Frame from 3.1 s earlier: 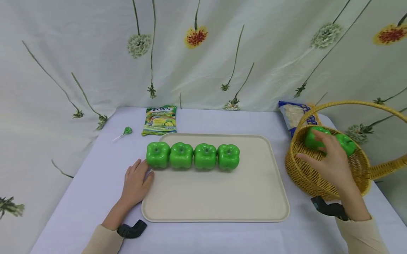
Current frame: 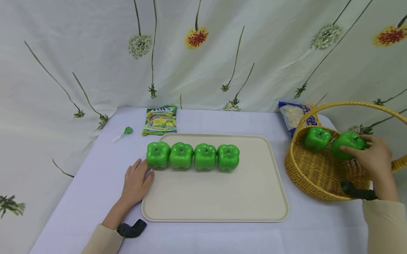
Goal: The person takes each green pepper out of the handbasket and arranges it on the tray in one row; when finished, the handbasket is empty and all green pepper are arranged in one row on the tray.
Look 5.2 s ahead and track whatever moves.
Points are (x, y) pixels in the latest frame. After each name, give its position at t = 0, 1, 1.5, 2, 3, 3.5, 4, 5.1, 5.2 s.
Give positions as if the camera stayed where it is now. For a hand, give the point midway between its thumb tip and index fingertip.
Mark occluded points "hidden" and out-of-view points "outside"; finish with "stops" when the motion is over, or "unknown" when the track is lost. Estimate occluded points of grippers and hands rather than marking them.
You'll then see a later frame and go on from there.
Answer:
green bell pepper: (348, 145) (289, 145) (261, 149) (253, 156) stops
right hand: (345, 140) (285, 144) (254, 148) (246, 155) (243, 156) (244, 156) (245, 154) (328, 122) (327, 121)

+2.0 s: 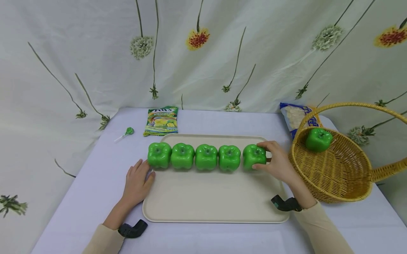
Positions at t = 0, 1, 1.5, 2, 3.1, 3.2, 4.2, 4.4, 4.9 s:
right hand: (247, 155) (245, 156) (245, 157) (247, 155) (329, 123) (328, 122) (319, 128) (317, 129) (314, 134)

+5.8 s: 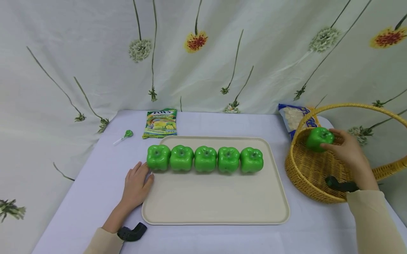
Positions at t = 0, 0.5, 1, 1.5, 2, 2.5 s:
green bell pepper: (320, 139) (328, 138) (305, 145) (279, 153) (274, 156) (273, 159)
right hand: (317, 135) (326, 135) (303, 144) (276, 152) (270, 155) (268, 157)

